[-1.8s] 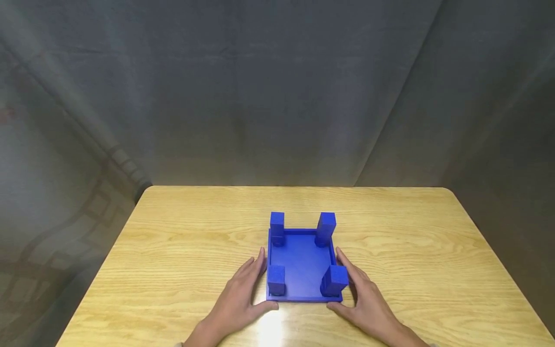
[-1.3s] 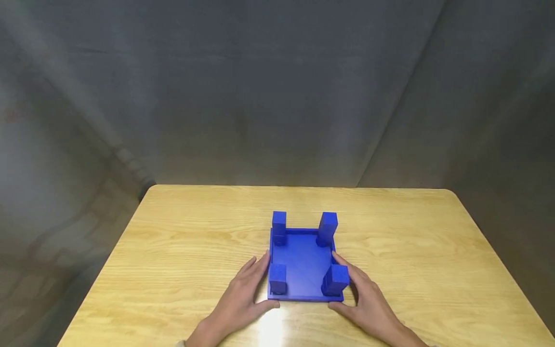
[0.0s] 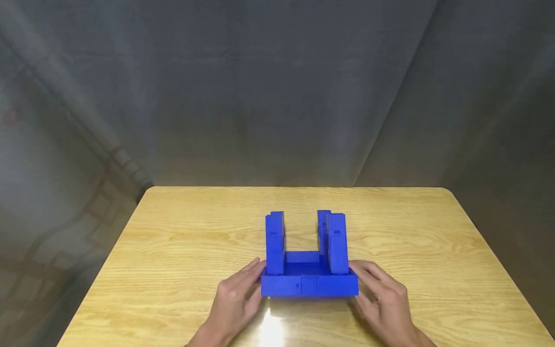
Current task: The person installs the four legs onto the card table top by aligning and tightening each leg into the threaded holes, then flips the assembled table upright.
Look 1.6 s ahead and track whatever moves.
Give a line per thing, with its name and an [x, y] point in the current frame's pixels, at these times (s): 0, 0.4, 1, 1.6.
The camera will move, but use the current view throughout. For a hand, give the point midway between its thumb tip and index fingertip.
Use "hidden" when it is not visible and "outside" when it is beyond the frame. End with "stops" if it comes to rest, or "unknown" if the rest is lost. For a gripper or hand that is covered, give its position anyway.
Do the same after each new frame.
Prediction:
blue square table top: [308, 275] [312, 271] [312, 270] [311, 253]
blue table leg: [338, 244] [336, 225] hidden hidden
left hand: [270, 272] [275, 267] [261, 236] [266, 221]
right hand: [353, 275] [352, 269] [367, 245] [358, 235]

